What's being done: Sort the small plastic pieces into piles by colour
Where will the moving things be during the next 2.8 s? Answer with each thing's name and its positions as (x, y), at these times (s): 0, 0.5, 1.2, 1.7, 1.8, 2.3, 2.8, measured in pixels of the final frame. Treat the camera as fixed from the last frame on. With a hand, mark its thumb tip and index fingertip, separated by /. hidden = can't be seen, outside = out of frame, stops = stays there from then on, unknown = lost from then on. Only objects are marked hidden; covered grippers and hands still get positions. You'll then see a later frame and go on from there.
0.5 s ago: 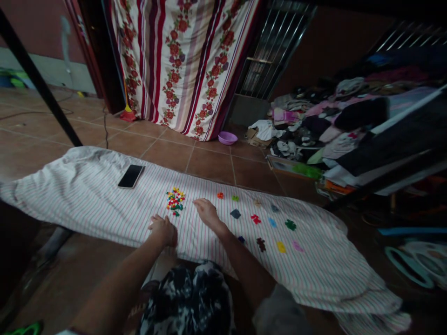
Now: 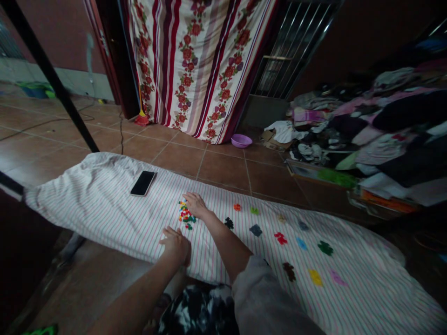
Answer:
left hand: (186, 259)/(179, 229) (186, 254)/(178, 229) (182, 244)/(176, 228) (180, 244)/(176, 228) (179, 243)/(176, 228) (186, 256)/(177, 228) (186, 255)/(177, 229)
right hand: (186, 202)/(181, 197) (187, 210)/(181, 205) (204, 217)/(197, 208) (201, 213)/(193, 206) (201, 211)/(194, 203) (192, 207)/(185, 206) (185, 204)/(182, 204)

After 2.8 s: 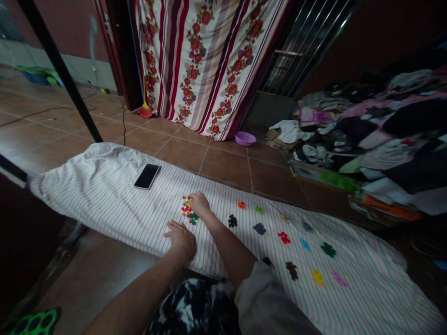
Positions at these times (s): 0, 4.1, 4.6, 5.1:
small dark blue plastic piece: (189, 198) (290, 273) (267, 263) (259, 260)
right hand: (190, 199)/(186, 200) (290, 276)/(285, 261) (263, 267)/(261, 255) (259, 264)/(253, 255)

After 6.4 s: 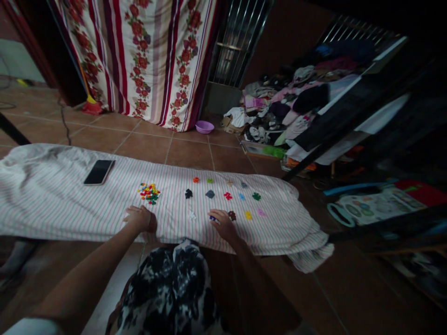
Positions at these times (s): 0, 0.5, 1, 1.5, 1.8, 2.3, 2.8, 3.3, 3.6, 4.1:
right hand: (212, 220)/(207, 215) (210, 218)/(207, 216) (214, 221)/(215, 210) (215, 219)/(215, 211) (201, 213)/(197, 210) (166, 201)/(159, 198) (164, 194)/(158, 192) (164, 194)/(159, 191) (163, 194)/(161, 193) (166, 195)/(164, 193)

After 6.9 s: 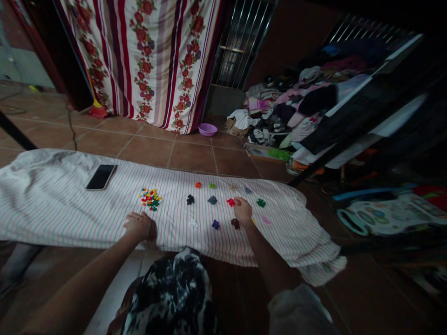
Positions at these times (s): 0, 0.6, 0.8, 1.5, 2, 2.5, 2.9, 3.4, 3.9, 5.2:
small red plastic piece: hidden hidden hidden hidden (154, 208) (153, 208) (154, 207) (161, 205) (189, 200) (234, 205)
right hand: (237, 203)/(233, 200) (196, 199)/(190, 196) (177, 203)/(169, 203) (159, 207)/(152, 206) (152, 209)/(151, 208) (154, 209)/(151, 208) (154, 208)/(151, 207) (161, 208)/(158, 206) (188, 202)/(184, 199) (238, 207)/(234, 205)

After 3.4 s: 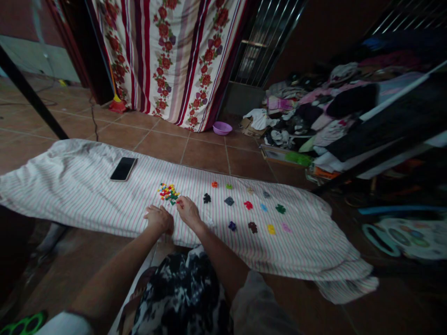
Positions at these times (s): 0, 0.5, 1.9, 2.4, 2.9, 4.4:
small red plastic piece: (179, 202) (207, 199) (252, 208) (250, 209) (251, 207) hidden
right hand: (179, 204)/(176, 202) (205, 201)/(202, 198) (256, 211)/(251, 209) (253, 213)/(247, 212) (254, 211)/(248, 208) (184, 196)/(176, 196)

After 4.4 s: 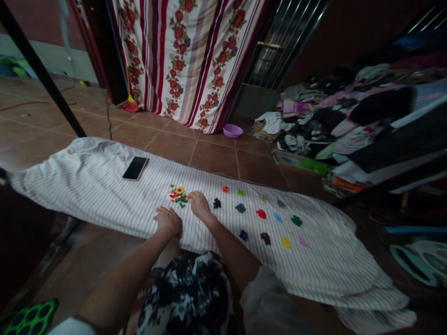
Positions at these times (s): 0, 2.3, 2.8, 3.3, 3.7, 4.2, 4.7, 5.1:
small red plastic piece: (187, 197) (211, 205) (245, 211) (268, 217) (267, 216) (264, 214) hidden hidden
right hand: (193, 200)/(185, 199) (209, 207)/(210, 206) (243, 214)/(242, 212) (270, 221)/(265, 218) (271, 218)/(264, 216) (268, 216)/(261, 213) (262, 209)/(257, 206) (212, 207)/(206, 206)

